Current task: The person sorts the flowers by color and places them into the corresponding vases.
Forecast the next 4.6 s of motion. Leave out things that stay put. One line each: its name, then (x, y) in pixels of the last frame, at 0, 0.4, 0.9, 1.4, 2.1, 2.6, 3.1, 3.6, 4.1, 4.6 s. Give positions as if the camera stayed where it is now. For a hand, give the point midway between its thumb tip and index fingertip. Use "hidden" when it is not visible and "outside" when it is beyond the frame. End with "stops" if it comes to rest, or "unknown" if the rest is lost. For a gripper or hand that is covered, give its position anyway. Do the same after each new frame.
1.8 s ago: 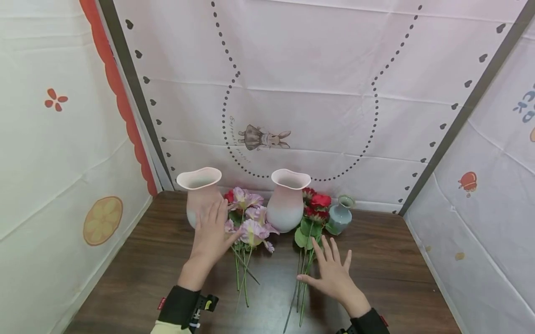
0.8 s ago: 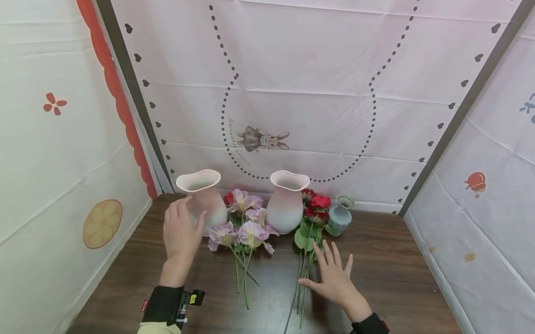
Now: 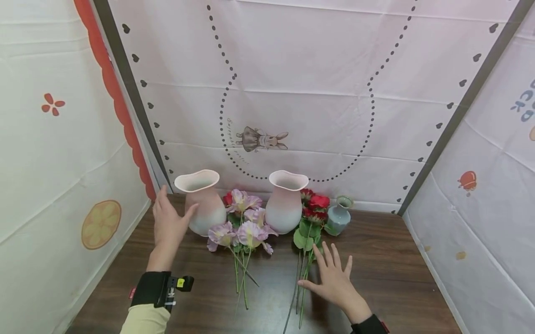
left hand: (171, 194) (175, 193) (178, 194) (185, 198) stops

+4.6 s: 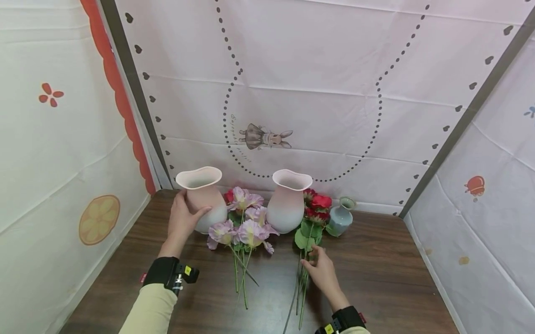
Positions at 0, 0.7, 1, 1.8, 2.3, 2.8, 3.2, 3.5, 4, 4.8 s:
red artificial sunflower: (317, 215) (317, 215) (317, 215) (317, 216) (317, 216) (317, 218) (317, 218) (315, 218) (316, 214) (331, 192)
right hand: (296, 251) (294, 254) (293, 254) (293, 256) (293, 256) (293, 256) (292, 256) (293, 255) (294, 251) (299, 239)

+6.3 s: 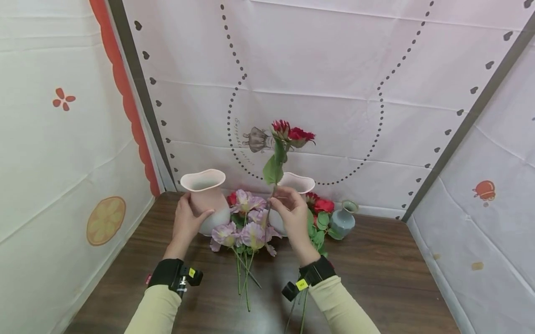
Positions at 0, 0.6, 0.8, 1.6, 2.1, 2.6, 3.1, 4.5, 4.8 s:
red artificial sunflower: (291, 136) (256, 99) (251, 90) (220, 73) (200, 100) (199, 112) (187, 183) stops
right hand: (263, 193) (235, 162) (230, 155) (209, 140) (201, 147) (201, 157) (216, 166) (246, 216) (254, 226)

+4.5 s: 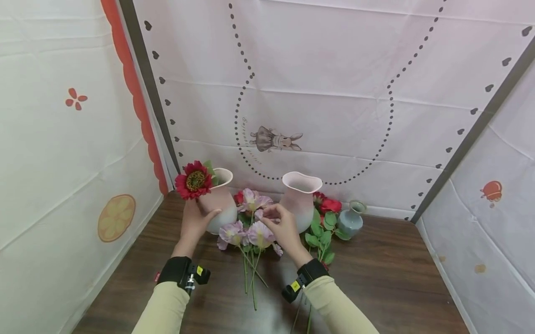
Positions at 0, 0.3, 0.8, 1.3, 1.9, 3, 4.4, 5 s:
red artificial sunflower: (318, 199) (318, 199) (318, 199) (318, 199) (318, 199) (319, 199) (326, 173) (334, 166)
right hand: (252, 215) (260, 225) (279, 236) (292, 244) (296, 251) (298, 250) (305, 234) (310, 229)

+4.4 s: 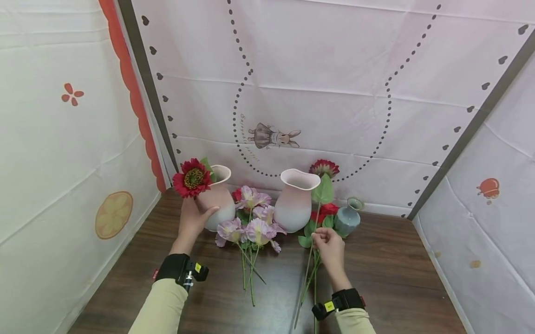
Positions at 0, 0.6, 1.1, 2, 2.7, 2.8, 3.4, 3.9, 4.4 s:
red artificial sunflower: (324, 170) (332, 162) (343, 151) (353, 135) (358, 128) (357, 126) (357, 101) (363, 78) (387, 57)
right hand: (303, 231) (308, 226) (312, 222) (308, 214) (301, 210) (299, 208) (287, 190) (278, 171) (275, 150)

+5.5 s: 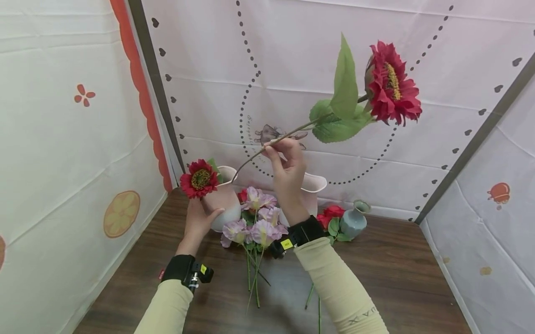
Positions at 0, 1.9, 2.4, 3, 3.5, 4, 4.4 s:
red artificial sunflower: (391, 85) hidden (260, 138) (264, 136) stops

